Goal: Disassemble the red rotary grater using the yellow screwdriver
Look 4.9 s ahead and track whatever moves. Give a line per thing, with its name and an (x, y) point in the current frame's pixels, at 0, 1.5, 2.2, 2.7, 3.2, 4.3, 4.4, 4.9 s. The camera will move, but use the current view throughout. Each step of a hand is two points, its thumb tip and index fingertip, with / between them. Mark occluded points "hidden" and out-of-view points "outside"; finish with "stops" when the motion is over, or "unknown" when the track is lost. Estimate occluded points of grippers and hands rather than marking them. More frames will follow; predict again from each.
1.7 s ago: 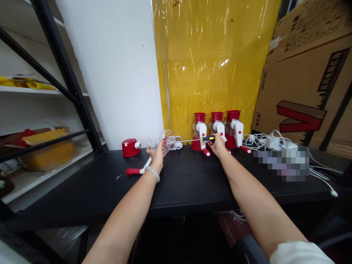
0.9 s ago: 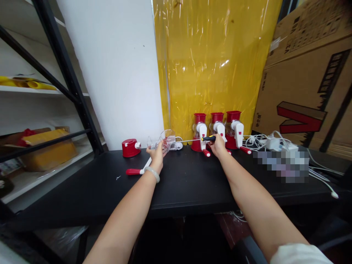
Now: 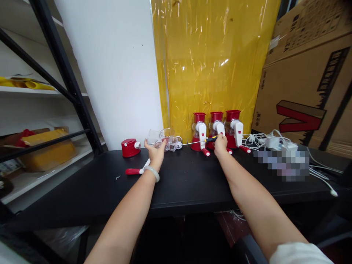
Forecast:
yellow and black screwdriver: (200, 142) (201, 148) (190, 155) (179, 163) stops
clear plastic grater housing: hidden (168, 140) (174, 139) (181, 138) (182, 139) (179, 137) (179, 137) (149, 131)
small clear plastic plate: (177, 145) (182, 158) stops
right hand: (218, 132)/(218, 135) (217, 132)/(215, 135) (198, 131)/(201, 137) (184, 145)/(189, 134) (183, 144)/(190, 135) (180, 148)/(184, 131) (180, 147)/(185, 131) (183, 140)/(186, 139)

